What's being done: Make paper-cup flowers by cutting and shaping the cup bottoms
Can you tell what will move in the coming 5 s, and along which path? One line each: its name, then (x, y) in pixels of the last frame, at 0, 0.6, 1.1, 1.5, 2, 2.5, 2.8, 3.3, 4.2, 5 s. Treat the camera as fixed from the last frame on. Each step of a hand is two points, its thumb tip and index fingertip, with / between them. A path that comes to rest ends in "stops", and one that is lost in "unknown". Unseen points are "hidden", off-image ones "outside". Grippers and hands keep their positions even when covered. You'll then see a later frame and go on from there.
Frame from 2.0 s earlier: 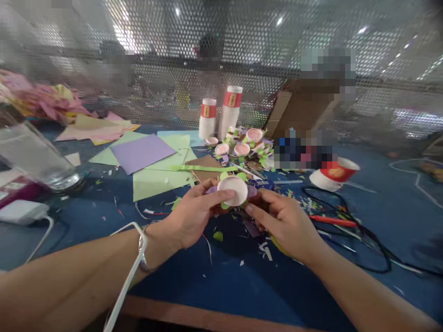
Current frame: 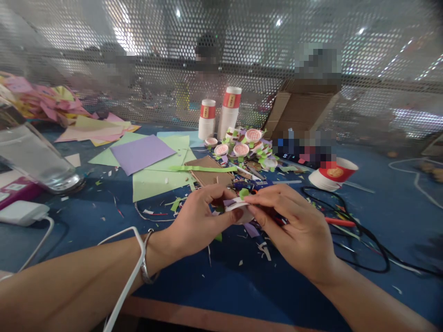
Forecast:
white cup-bottom flower with green and purple petals: (236, 204) (236, 194) (230, 191) (229, 193) (228, 195) (225, 194) (223, 192) (220, 189) stops
blue hot glue gun: (262, 185) (262, 185) (262, 185) (262, 185) (271, 195) (287, 173) (298, 176) (305, 177) (300, 189) (301, 191)
left hand: (241, 211)/(239, 211) (243, 197)/(232, 192) (234, 191)/(228, 187) (231, 194)/(229, 184) (233, 198)/(229, 191) (220, 199)/(230, 190) (218, 196)/(231, 186) (211, 192)/(233, 179) (208, 190)/(228, 181) (208, 192)/(226, 183)
right hand: (253, 206)/(244, 202) (253, 203)/(254, 202) (271, 191)/(270, 195) (279, 184)/(282, 189) (263, 197)/(270, 202) (284, 179)/(290, 186) (288, 183)/(302, 191) (282, 190)/(298, 211) (276, 206)/(261, 195) (274, 205)/(261, 199)

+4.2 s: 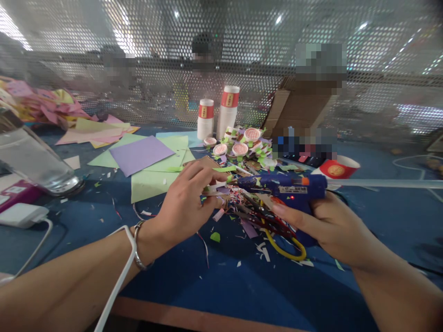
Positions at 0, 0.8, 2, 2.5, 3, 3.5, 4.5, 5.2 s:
white cup-bottom flower with green and purple petals: (217, 191) (216, 191) (216, 190) (216, 190) (216, 190) (216, 191) (219, 180) (224, 185)
blue hot glue gun: (293, 190) (293, 192) (293, 194) (294, 194) (293, 195) (295, 193) (310, 174) (294, 179)
left hand: (205, 191)/(225, 181) (205, 192)/(223, 184) (204, 191)/(221, 184) (203, 192)/(221, 184) (202, 192)/(220, 184) (203, 193)/(221, 185) (219, 181)/(212, 176) (222, 187)/(213, 182)
right hand: (274, 206)/(258, 195) (271, 206)/(259, 199) (272, 208)/(256, 197) (271, 207)/(259, 204) (271, 207)/(257, 201) (271, 207)/(256, 199) (285, 180)/(297, 200) (274, 182)/(280, 192)

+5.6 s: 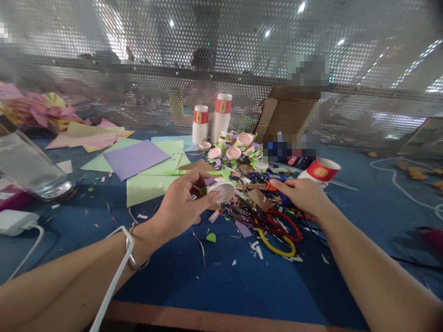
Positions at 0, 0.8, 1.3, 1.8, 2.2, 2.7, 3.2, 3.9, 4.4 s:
white cup-bottom flower with green and purple petals: (221, 191) (228, 198) (228, 200) (229, 200) (230, 200) (227, 192) (229, 193) (225, 192) (225, 198)
blue hot glue gun: (278, 186) (264, 180) stops
left hand: (220, 192)/(213, 184) (224, 202)/(222, 199) (223, 205)/(224, 200) (227, 204)/(224, 202) (229, 205)/(222, 198) (231, 197)/(221, 188) (233, 198)/(223, 188) (232, 198)/(218, 192) (233, 203)/(218, 198)
right hand: (269, 181)/(284, 197) (250, 210)/(238, 193) (249, 213)/(236, 199) (251, 215)/(237, 202) (264, 198)/(259, 196) (263, 192)/(258, 191) (259, 198)/(246, 192) (249, 198)/(244, 188) (235, 212)/(237, 189)

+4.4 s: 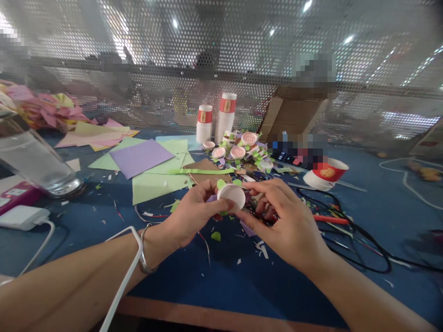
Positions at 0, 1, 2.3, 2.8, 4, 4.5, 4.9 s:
white cup-bottom flower with green and purple petals: (231, 196) (253, 129) (243, 132) stops
left hand: (238, 202)/(224, 197) (220, 180)/(214, 178) (225, 187)/(228, 191) (223, 187)/(227, 188) (195, 187)/(210, 181) (199, 185)/(206, 178) (200, 186)/(198, 172)
right hand: (240, 210)/(242, 187) (248, 134)/(256, 131) (229, 185)/(232, 190) (228, 193)/(230, 196) (273, 160)/(280, 169) (279, 161)/(283, 167) (288, 161)/(290, 162)

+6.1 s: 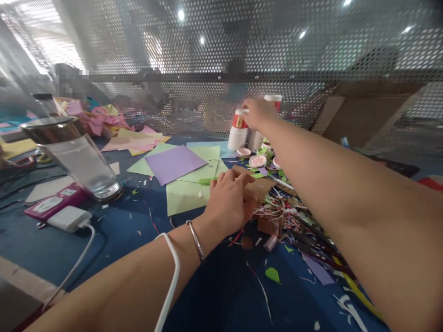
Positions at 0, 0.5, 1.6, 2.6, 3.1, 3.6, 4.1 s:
shorter stack of red and white paper cups: (238, 132) (242, 130) (209, 150) (166, 152) (200, 143) (208, 134) (200, 123)
red and white paper cup: (240, 120) (246, 116) (256, 175) (257, 179) stops
left hand: (253, 197)/(254, 184) (254, 197)/(254, 183) (239, 182)/(225, 162) (210, 164)/(202, 157) (225, 172)/(220, 163) (229, 175)/(225, 164) (231, 177)/(226, 165)
right hand: (241, 115)/(241, 113) (247, 110)/(246, 111) (265, 162)/(272, 165) (185, 161)/(185, 154) (216, 140)/(219, 134) (224, 127)/(229, 132) (214, 110)/(218, 113)

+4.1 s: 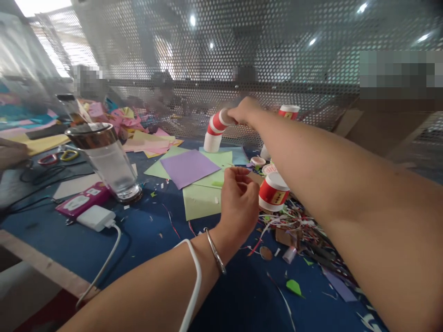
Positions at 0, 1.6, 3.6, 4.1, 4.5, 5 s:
shorter stack of red and white paper cups: (217, 130) (195, 141) hidden (213, 144) (231, 141) (251, 138)
red and white paper cup: hidden (245, 163) (245, 196) stops
left hand: (251, 187)/(249, 175) (256, 175)/(238, 161) unknown
right hand: (231, 118)/(235, 121) (267, 171)/(274, 179) (334, 236)/(330, 246) (328, 239)/(325, 248) (328, 243)/(324, 251) (324, 241)/(322, 251)

